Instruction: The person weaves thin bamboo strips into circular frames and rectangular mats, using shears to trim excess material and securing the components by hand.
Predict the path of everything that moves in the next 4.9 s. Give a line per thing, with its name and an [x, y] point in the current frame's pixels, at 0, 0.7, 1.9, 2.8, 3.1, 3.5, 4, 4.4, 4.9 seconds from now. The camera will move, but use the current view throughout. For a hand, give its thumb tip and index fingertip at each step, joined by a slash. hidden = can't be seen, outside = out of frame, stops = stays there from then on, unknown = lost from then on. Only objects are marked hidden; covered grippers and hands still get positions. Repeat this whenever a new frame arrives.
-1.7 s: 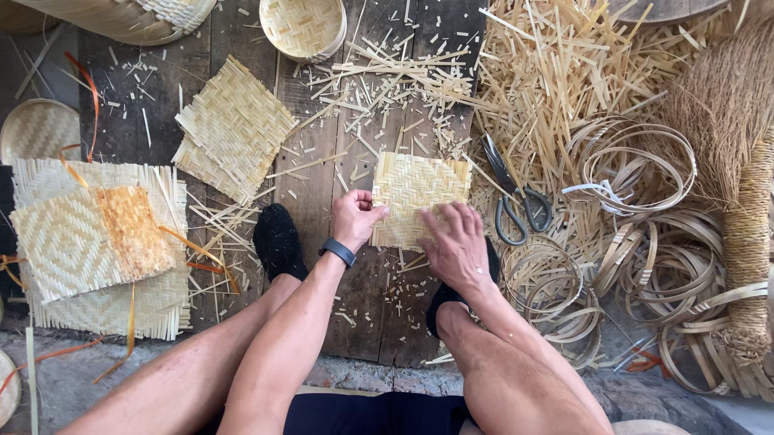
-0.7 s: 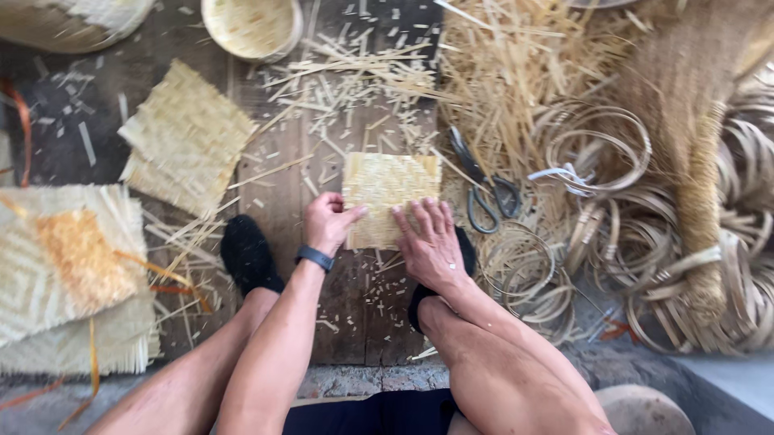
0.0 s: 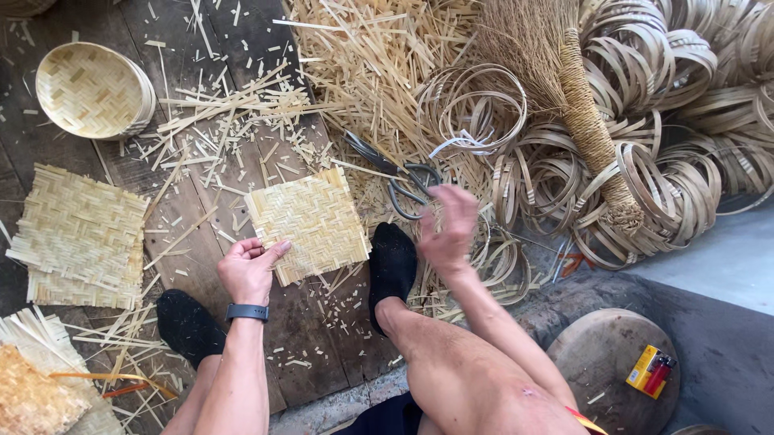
bamboo ring: hidden [505, 202] [434, 234] [358, 192] [386, 251] [394, 325] [376, 320] [274, 225] [288, 263]
bamboo ring: hidden [520, 204] [593, 274] [518, 220] hidden hidden hidden hidden hidden
left hand: [284, 244]/[264, 241] [292, 235]/[236, 215] [418, 243]/[419, 238] [327, 217]/[338, 198] [338, 233]/[350, 220] [307, 236]/[354, 257] [259, 232]/[294, 286] [182, 229]/[215, 237] [220, 225]/[223, 253]
right hand: [423, 205]/[432, 189] [496, 234]/[506, 235] [607, 287]/[595, 293] [502, 241]/[500, 245] [451, 255]/[466, 218] [367, 299]/[346, 291] [309, 282]/[316, 272] [342, 174]/[327, 208] [308, 199]/[336, 228]

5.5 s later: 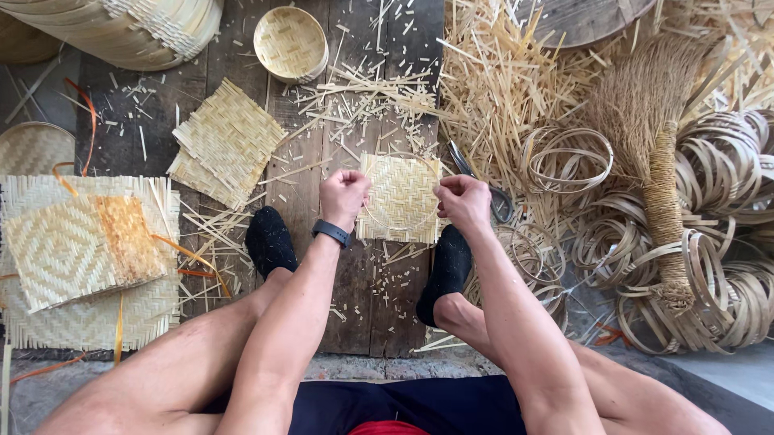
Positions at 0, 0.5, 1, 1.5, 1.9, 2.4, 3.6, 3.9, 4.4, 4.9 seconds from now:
left hand: [367, 177]/[363, 175] [367, 195]/[361, 190] [369, 196]/[361, 191] [368, 199]/[360, 191] [367, 196]/[360, 192] [391, 170]/[388, 167] [405, 168]/[411, 171] [415, 167]/[414, 167] [409, 164]/[405, 165] [392, 160]/[385, 151]
right hand: [436, 188]/[439, 184] [431, 196]/[436, 190] [435, 198]/[437, 192] [432, 196]/[436, 191] [430, 194]/[434, 190] [401, 217]/[400, 238] [435, 191]/[439, 194] [438, 189]/[438, 199] [419, 149]/[423, 161] [398, 156]/[407, 161]

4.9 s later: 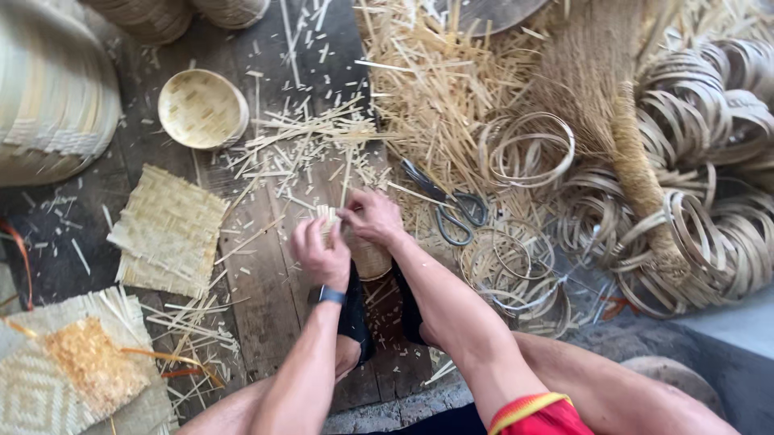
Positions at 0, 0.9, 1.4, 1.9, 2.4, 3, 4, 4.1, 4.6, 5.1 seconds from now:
small woven bamboo mat: [366, 250] [372, 245] [374, 244] [375, 246] [369, 238] [380, 227] [361, 226] [360, 229] [357, 233] [363, 235]
bamboo ring: [366, 247] [372, 242] [374, 240] [374, 241] [369, 235] [379, 226] [360, 228] [361, 231] stops
metal shears: [446, 203] [446, 203] [446, 203] [446, 203] [446, 203] [446, 203] [459, 218] [450, 222] [429, 211] [435, 210]
left hand: [335, 222]/[324, 216] [337, 235]/[332, 240] [335, 233]/[334, 242] [339, 242]/[333, 242] [327, 232]/[327, 233] [360, 214]/[351, 196] [385, 243]/[371, 209] [384, 248]/[374, 211] [387, 245]/[357, 211] [386, 254]/[373, 214]
right hand: [341, 213]/[353, 211] [341, 227]/[344, 213] [336, 225]/[348, 211] [331, 239]/[344, 220] [332, 219]/[351, 213] [487, 186]/[497, 186] [449, 241]/[472, 241] [447, 246]/[473, 233] [444, 219]/[461, 209] [454, 215]/[465, 203]

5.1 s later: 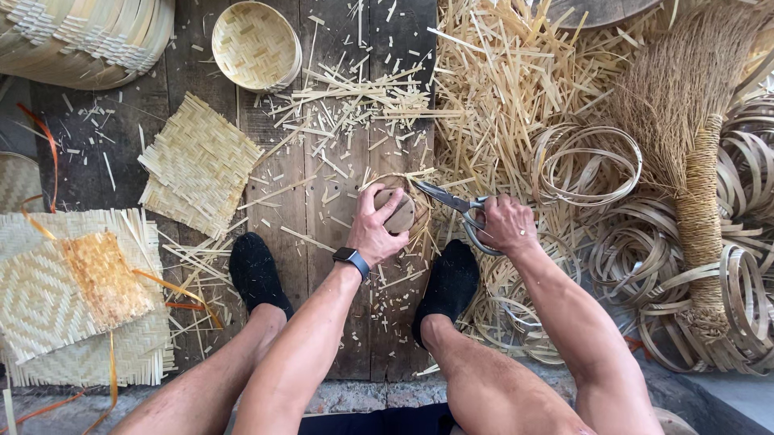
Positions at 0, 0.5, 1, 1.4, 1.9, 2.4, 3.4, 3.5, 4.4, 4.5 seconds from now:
metal shears: [463, 207] [460, 208] [459, 205] [459, 206] [455, 206] [456, 209] [449, 205] [446, 205] [465, 194] [469, 191]
left hand: [405, 234]/[404, 190] [410, 229]/[395, 191] [413, 226]/[393, 191] [410, 229]/[406, 194] [416, 229]/[398, 195] [410, 229]/[387, 189] [408, 230]/[398, 199] [408, 233]/[403, 203] [388, 242]/[405, 217] [389, 242]/[404, 218]
right hand: [482, 215]/[497, 207] [470, 225]/[495, 206] [467, 223]/[492, 207] [473, 217]/[492, 208] [467, 223]/[491, 206] [462, 229]/[492, 210] [458, 222]/[485, 203] [456, 221]/[481, 202] [479, 214]/[496, 211] [482, 213]/[501, 206]

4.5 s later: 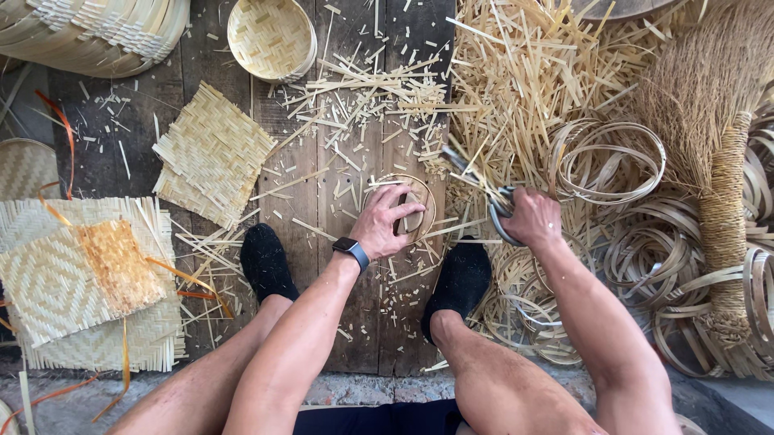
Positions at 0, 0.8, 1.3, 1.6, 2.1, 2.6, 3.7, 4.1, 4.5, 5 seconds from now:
small woven bamboo mat: [402, 208] [418, 230] [412, 226] [414, 219] [401, 234] [401, 235] [408, 244] [409, 244] [426, 241] [426, 237]
bamboo ring: [402, 208] [417, 226] [411, 223] [414, 217] [401, 231] [402, 232] [408, 241] [409, 241] [424, 238] [424, 235]
round wooden mold: [405, 210] [414, 238] [410, 230] [416, 211] [406, 227] [403, 230] [411, 240] [411, 241] [431, 245] [431, 240]
metal shears: [486, 187] [522, 179] stops
left hand: [403, 235]/[420, 211] [419, 200]/[416, 195] [400, 190]/[401, 186] [387, 221]/[396, 221] [380, 238]/[385, 234] [380, 238]/[385, 236] [394, 256]/[399, 245] [384, 244]/[394, 237] [416, 221]/[414, 208] [413, 206]/[414, 205]
right hand: [499, 210]/[519, 203] [440, 219]/[444, 217] [439, 218]/[443, 212] [446, 223]/[446, 222] [658, 394]/[657, 376] outside [428, 255]/[431, 257] [441, 242]/[450, 242] [406, 247]/[420, 241] [411, 237]/[427, 254]

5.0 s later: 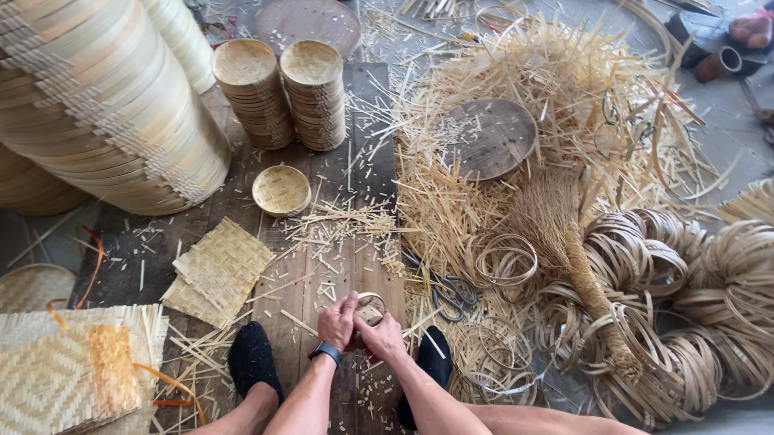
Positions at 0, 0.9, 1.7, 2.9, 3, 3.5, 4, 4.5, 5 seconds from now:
small woven bamboo mat: [365, 319] [310, 276] [336, 308] [344, 285] [336, 262] [280, 185] stops
bamboo ring: [364, 318] [310, 276] [336, 308] [344, 285] [336, 262] [280, 185] stops
left hand: [353, 294]/[354, 298] [269, 259]/[281, 267] [317, 279]/[321, 280] [345, 312]/[352, 308] [339, 292]/[342, 288] [293, 207]/[296, 204] [296, 209]/[295, 201] [257, 290]/[223, 259] [228, 275]/[188, 295]
right hand: [354, 316]/[368, 337] [365, 328]/[375, 310] [377, 298]/[370, 301] [387, 320]/[374, 335] [368, 342]/[364, 358] [354, 359]/[369, 371] stops

